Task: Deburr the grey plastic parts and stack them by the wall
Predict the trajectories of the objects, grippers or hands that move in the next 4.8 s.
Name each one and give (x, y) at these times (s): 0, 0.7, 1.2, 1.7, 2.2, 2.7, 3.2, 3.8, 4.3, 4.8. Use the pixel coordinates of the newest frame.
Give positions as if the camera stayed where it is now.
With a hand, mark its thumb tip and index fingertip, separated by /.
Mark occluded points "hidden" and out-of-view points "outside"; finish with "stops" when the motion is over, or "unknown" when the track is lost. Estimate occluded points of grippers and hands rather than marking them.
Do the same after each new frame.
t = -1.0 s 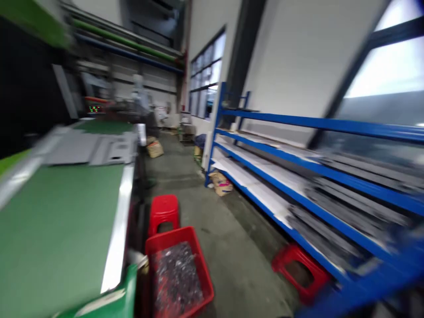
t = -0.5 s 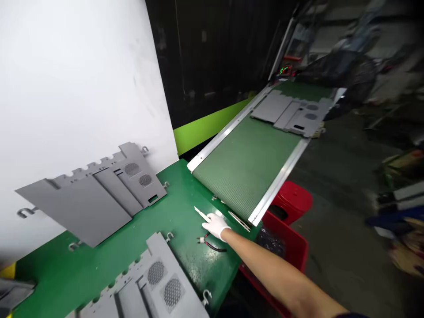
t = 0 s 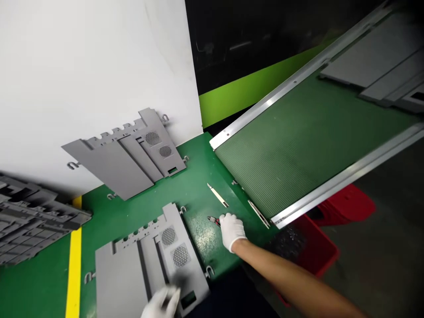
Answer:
grey plastic panel with two round vents: (149, 265) (161, 265) (172, 265) (167, 276) (161, 279) (194, 269) (194, 269) (163, 257) (162, 250) (160, 254)
red and black side cutters: (215, 220) (221, 289) (218, 286) (219, 287) (224, 280) (245, 285) (242, 275) (188, 222) stops
small grey plastic sprue hook: (209, 272) (213, 272) (214, 270) (213, 267) (213, 260) hidden hidden hidden hidden hidden
left hand: (186, 287)/(187, 274) (220, 266)/(211, 267) (220, 264)/(213, 266) (216, 265)/(213, 263) (213, 260)/(211, 262) (237, 262)/(236, 255) (196, 201)/(189, 200) (191, 207)/(185, 211) stops
right hand: (227, 228)/(224, 221) (230, 309)/(225, 296) (220, 296)/(223, 298) (226, 299)/(224, 294) (231, 292)/(232, 291) (245, 298)/(244, 301) (237, 277)/(239, 287) (184, 222)/(191, 231) (184, 221)/(191, 231) (184, 219)/(193, 227)

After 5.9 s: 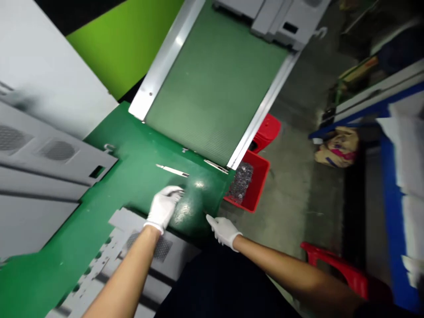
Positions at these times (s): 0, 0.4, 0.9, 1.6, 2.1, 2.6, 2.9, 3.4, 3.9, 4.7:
grey plastic panel with two round vents: (129, 269) (143, 256) (139, 273) (133, 301) (139, 283) (139, 285) (139, 282) stops
red and black side cutters: (208, 217) (224, 215) (220, 214) (191, 223) (188, 222) stops
left hand: (177, 194)/(178, 188) (185, 252)/(182, 240) unknown
right hand: (208, 216)/(212, 232) (227, 217)/(229, 232) (220, 216)/(223, 230) (190, 229)/(202, 228) (187, 226)/(197, 225) (187, 226)/(198, 226) (187, 227)/(197, 225) (187, 230)/(197, 224) (183, 230)/(195, 225) (187, 229)/(194, 223)

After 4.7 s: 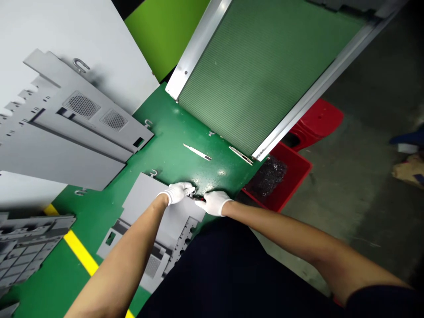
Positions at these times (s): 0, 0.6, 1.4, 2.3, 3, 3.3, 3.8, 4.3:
red and black side cutters: (199, 198) (203, 195) (212, 195) (164, 185) (162, 184) stops
small grey plastic sprue hook: (192, 192) (188, 183) hidden hidden hidden hidden hidden hidden
left hand: (195, 190)/(192, 195) (193, 180)/(190, 188) (164, 167)/(160, 173) (160, 171)/(159, 178) (157, 170)/(156, 179) stops
right hand: (198, 204)/(206, 202) (202, 198)/(211, 203) (212, 196)/(217, 207) (157, 184)/(170, 191) (155, 185)/(168, 192) (155, 185)/(170, 189) stops

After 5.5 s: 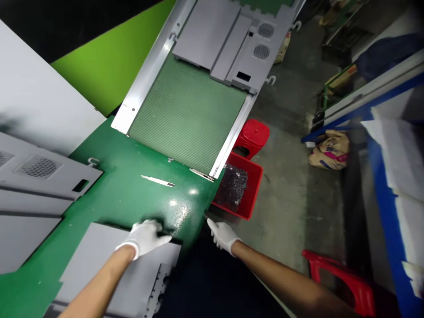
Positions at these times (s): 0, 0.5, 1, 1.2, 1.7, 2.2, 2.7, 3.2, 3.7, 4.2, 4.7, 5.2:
grey plastic panel with two round vents: (116, 274) outside outside outside outside outside outside outside outside outside outside outside
red and black side cutters: (207, 217) (173, 214) (165, 226) stops
slim silver utility knife: (158, 181) (158, 181) (148, 188) (138, 202) outside outside outside outside outside outside hidden outside
right hand: (209, 218)/(212, 235) (169, 219)/(181, 214) (154, 192)/(154, 191) (138, 207)/(145, 210) unknown

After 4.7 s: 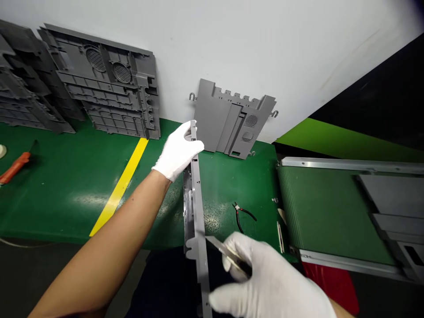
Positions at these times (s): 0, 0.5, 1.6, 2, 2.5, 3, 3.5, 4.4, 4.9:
grey plastic panel with two round vents: (197, 221) (195, 220) (199, 217) (198, 217) (199, 218) (198, 212) (191, 201) (194, 201) (194, 203)
slim silver utility knife: (225, 252) (212, 262) (215, 260) (215, 272) (217, 265) (216, 247) (201, 143) (205, 146) (205, 147)
left hand: (201, 147)/(201, 124) (197, 147)/(197, 124) (202, 147)/(205, 128) (202, 147)/(206, 128) (203, 146)/(205, 127) (204, 146)/(204, 127) (197, 118)/(199, 129) (203, 121)/(201, 128) (201, 120)/(201, 130)
right hand: (210, 279)/(235, 273) (223, 271)/(243, 287) (229, 269)/(247, 283) (227, 275)/(250, 292) (228, 270)/(251, 290) (204, 258)/(234, 264) (207, 139)/(217, 157) (206, 148)/(224, 158) (207, 149)/(225, 160)

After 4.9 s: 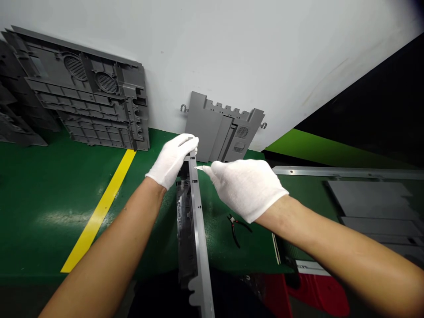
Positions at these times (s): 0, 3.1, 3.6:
slim silver utility knife: (203, 168) (263, 287) (264, 229)
right hand: (206, 172)/(224, 180) (254, 260)/(254, 272) (254, 212)/(252, 220)

